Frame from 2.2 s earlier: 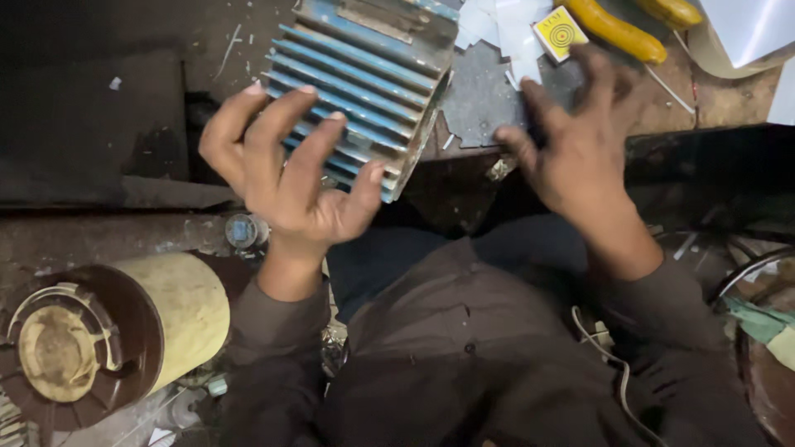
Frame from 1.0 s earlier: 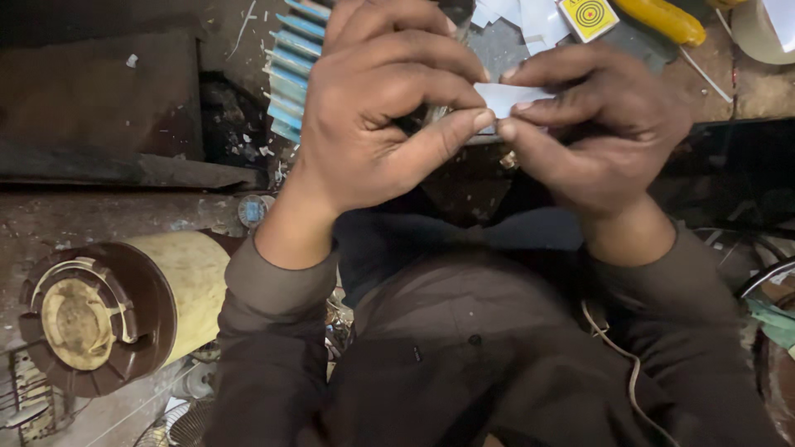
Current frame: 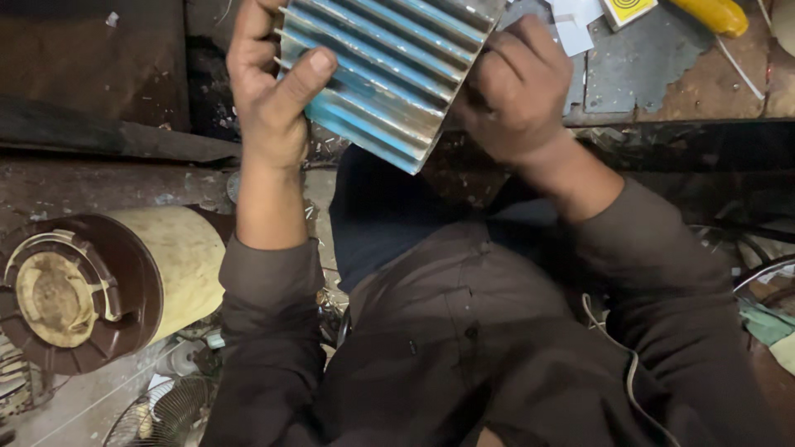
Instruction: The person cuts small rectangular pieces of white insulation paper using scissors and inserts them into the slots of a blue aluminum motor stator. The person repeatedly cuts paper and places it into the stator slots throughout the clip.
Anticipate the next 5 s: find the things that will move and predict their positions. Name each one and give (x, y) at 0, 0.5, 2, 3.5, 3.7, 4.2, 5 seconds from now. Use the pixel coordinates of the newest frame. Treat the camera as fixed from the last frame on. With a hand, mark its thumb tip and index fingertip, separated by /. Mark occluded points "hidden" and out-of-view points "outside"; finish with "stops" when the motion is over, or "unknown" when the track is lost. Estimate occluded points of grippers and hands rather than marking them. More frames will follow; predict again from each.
blue finned motor stator: (383, 65) (384, 62) (394, 54) (392, 50) (392, 50) (392, 50) (383, 59)
white insulation paper strip: (573, 32) (573, 32) (573, 32) (497, 205) (492, 210) (465, 199) hidden
left hand: (327, 61)/(311, 2) (325, 54)/(327, 2) (325, 55)/(337, 2) (472, 228)/(473, 198) (462, 242)/(463, 219) (449, 234)/(439, 201) (334, 99)/(299, 34)
right hand: (442, 74)/(469, 64) (454, 91)/(462, 75) (576, 57)/(580, 43) (521, 226)/(528, 198) (522, 221)/(540, 205) (469, 195)/(485, 183) (448, 82)/(460, 69)

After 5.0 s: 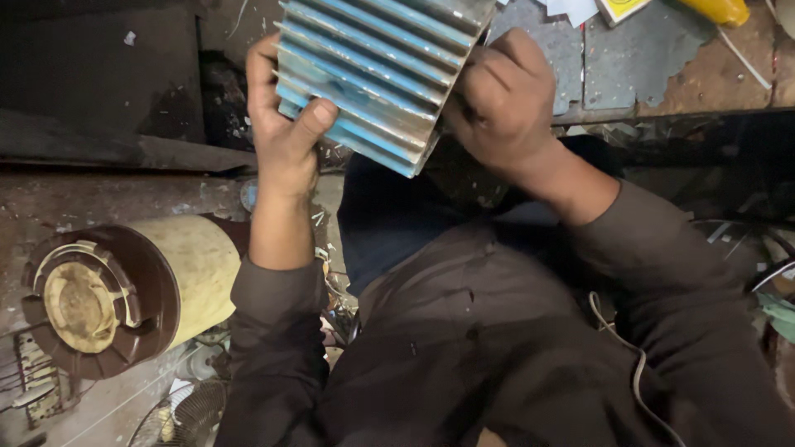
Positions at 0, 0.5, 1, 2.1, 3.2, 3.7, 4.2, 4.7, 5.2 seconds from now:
blue finned motor stator: (379, 68) (381, 70) (380, 62) (406, 40) (406, 40) (406, 40) (395, 56) (387, 67) (386, 69)
white insulation paper strip: hidden hidden hidden (561, 58) (549, 125) (541, 148) (469, 96) stops
left hand: (331, 108)/(299, 47) (334, 109)/(319, 36) (330, 110)/(322, 47) (321, 105)/(267, 68) (516, 155)/(527, 141) (519, 161)/(527, 147) (320, 60)/(315, 5) (311, 71)/(324, 27) (309, 68)/(319, 20)
right hand: (444, 87)/(454, 74) (450, 95)/(453, 83) (463, 95)/(460, 78) (542, 141)/(563, 99) (576, 161)/(595, 151) (540, 171)/(567, 159) (467, 102)/(503, 111) (454, 84)/(480, 89) (458, 112)/(473, 98)

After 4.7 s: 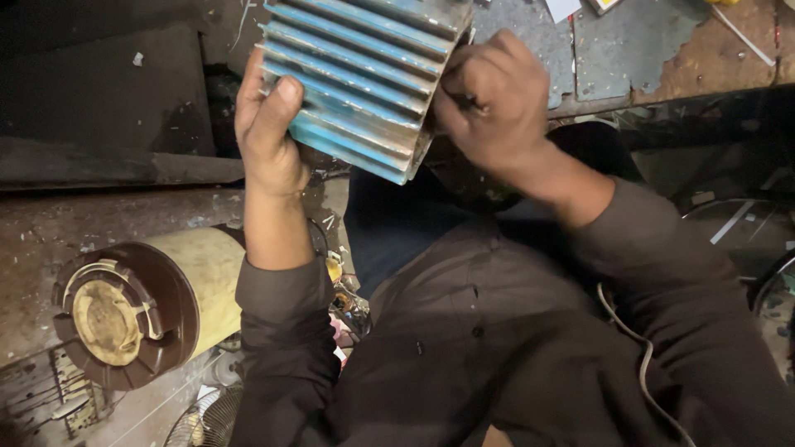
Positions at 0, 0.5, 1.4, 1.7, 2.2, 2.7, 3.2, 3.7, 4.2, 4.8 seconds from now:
white insulation paper strip: (562, 7) (562, 7) (562, 7) (562, 7) (519, 62) (500, 195) (472, 211) (454, 218) (438, 207) hidden
left hand: (287, 87)/(299, 41) (285, 84)/(295, 34) (287, 86)/(304, 41) (285, 90)/(297, 39) (287, 99)/(250, 65) (455, 225)/(459, 207) (449, 243)/(441, 219) (426, 234)/(418, 220) (422, 226)/(410, 206) (371, 149)/(321, 84)
right hand: (433, 85)/(457, 89) (438, 114)/(448, 100) (446, 79)/(464, 79) (479, 76)/(490, 62) (521, 130)/(536, 87) (532, 185)/(518, 172) (499, 239)/(505, 200) (476, 236)/(491, 216) (445, 209)/(457, 196) (427, 103)/(444, 102)

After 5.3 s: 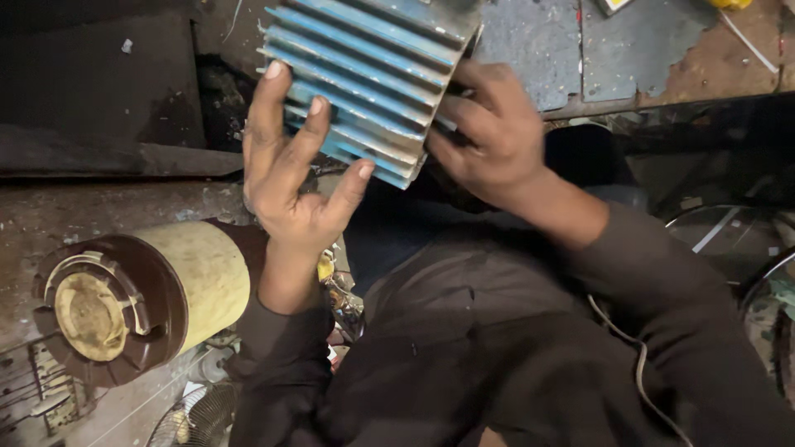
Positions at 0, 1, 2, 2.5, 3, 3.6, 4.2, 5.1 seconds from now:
blue finned motor stator: (370, 81) (370, 85) (360, 87) (360, 87) (360, 87) (360, 87) (373, 74) (379, 100)
white insulation paper strip: hidden hidden hidden (530, 94) (506, 242) (465, 228) (456, 190) (444, 139)
left hand: (374, 160)/(326, 99) (364, 166)/(323, 113) (408, 318)/(385, 246) outside/(452, 430) (466, 265)/(458, 229) (446, 251)/(435, 235) (416, 92)/outside (408, 149)/(335, 45)
right hand: (427, 118)/(439, 97) (442, 99)/(450, 89) (514, 135)/(517, 95) (541, 139)/(538, 107) (520, 248)/(522, 230) (464, 249)/(474, 229) (426, 128)/(445, 125) (417, 139)/(440, 122)

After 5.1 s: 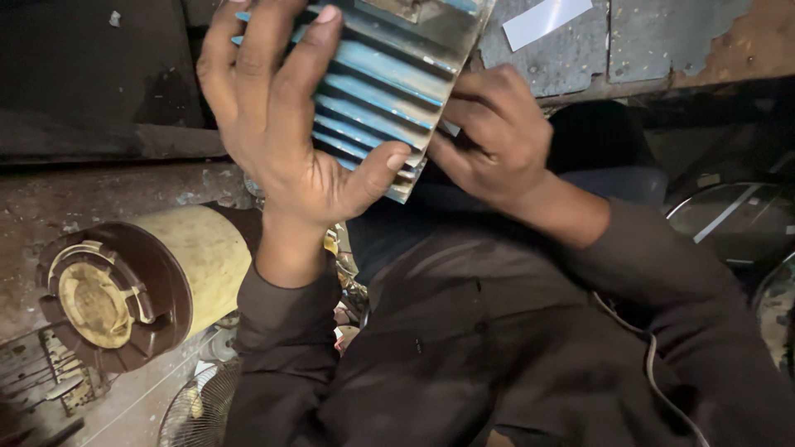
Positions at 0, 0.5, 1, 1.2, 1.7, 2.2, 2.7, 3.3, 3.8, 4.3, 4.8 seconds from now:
blue finned motor stator: (379, 84) (365, 85) (367, 79) (368, 73) (333, 7) (333, 7) (333, 7) (402, 38) (406, 29) (402, 35) (375, 50)
white insulation paper strip: (547, 19) (547, 19) (547, 19) (547, 19) (530, 93) (502, 133) (501, 116) (491, 76) (499, 72) (448, 85) hidden
left hand: (411, 140)/(329, 20) (408, 146)/(334, 31) (401, 150)/(329, 33) (411, 133)/(337, 12) (411, 95)/(369, 25) (474, 136)/(479, 117) (482, 153)/(476, 136) outside outside outside (486, 13)/outside
right hand: (419, 125)/(444, 108) (419, 132)/(432, 113) (430, 111)/(442, 94) (448, 89)/(468, 73) (533, 94)/(523, 73) (531, 137)/(529, 119) (532, 115)/(539, 117) (512, 78)/(529, 87) (504, 90)/(520, 88) (462, 96)/(476, 103) (442, 92)/(452, 93)

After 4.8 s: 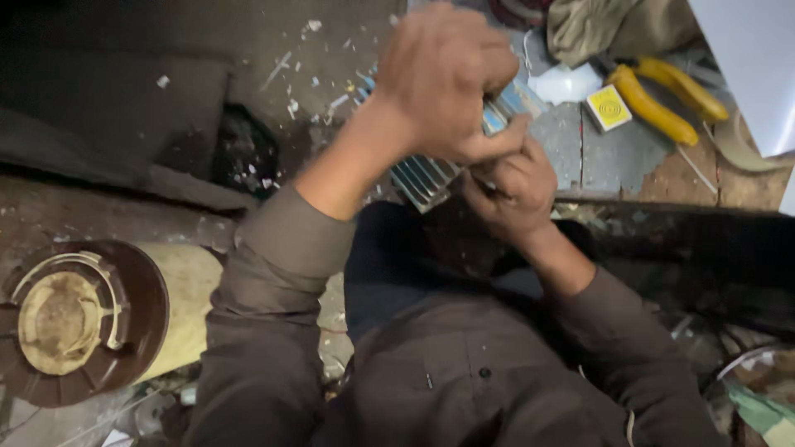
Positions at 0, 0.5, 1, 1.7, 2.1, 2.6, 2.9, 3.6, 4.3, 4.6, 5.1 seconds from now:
blue finned motor stator: (445, 127) (452, 118) (455, 116) (451, 118) (450, 116) (448, 111) (465, 113) (460, 116) (461, 104) stops
white insulation paper strip: hidden hidden hidden hidden hidden hidden hidden hidden (580, 164) (550, 165) (556, 143)
yellow matchbox: (609, 108) (609, 108) (609, 108) (609, 108) (609, 108) (609, 108) (609, 108) (600, 121) (623, 119) stops
left hand: (519, 118)/(472, 96) (525, 121)/(474, 97) (524, 119)/(476, 98) (521, 113)/(475, 94) (520, 112)/(480, 93) (513, 109)/(478, 98) (513, 111)/(471, 101) (518, 122)/(469, 107) (519, 155)/(518, 120) (534, 146)/(545, 138) (532, 156)/(530, 141)
right hand: (468, 171)/(478, 171) (460, 169)/(473, 163) (457, 172)/(464, 161) (465, 167)/(478, 154) (468, 158)/(477, 151) (494, 238)/(499, 224) (509, 270)/(494, 247) (540, 170)/(563, 126) (572, 174)/(575, 159) (568, 166)/(548, 149) (539, 165)/(553, 149)

